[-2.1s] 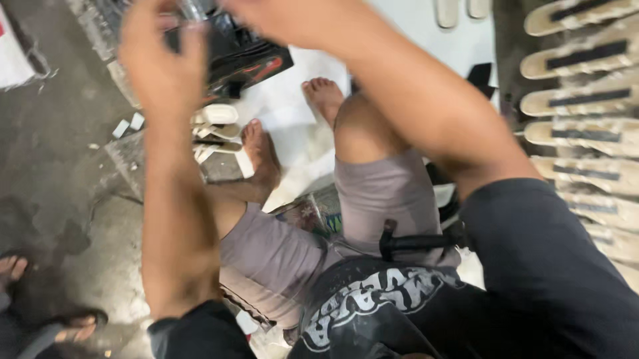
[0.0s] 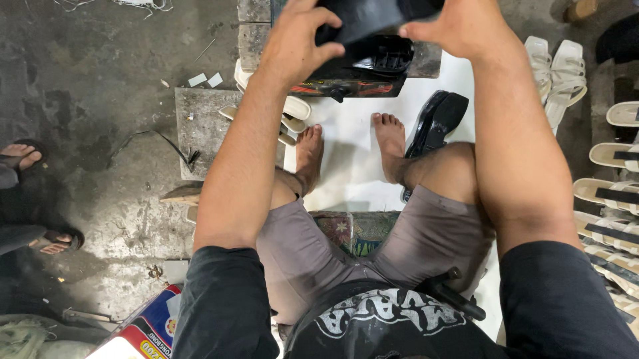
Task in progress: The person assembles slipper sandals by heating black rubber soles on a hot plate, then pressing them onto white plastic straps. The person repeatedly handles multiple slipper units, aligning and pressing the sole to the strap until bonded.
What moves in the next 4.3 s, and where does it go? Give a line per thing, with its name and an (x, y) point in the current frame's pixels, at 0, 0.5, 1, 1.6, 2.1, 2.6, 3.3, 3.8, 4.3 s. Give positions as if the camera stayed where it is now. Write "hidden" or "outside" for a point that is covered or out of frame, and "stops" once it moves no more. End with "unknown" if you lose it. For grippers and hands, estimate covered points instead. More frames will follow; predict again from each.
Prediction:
black rubber pad: (377, 16) (388, 121) (398, 230) (398, 230) (398, 230) (398, 230) (398, 230) (398, 230) hidden
white strappy sandal: hidden hidden (177, 243) (175, 239) (307, 233) (432, 144) hidden hidden (390, 243)

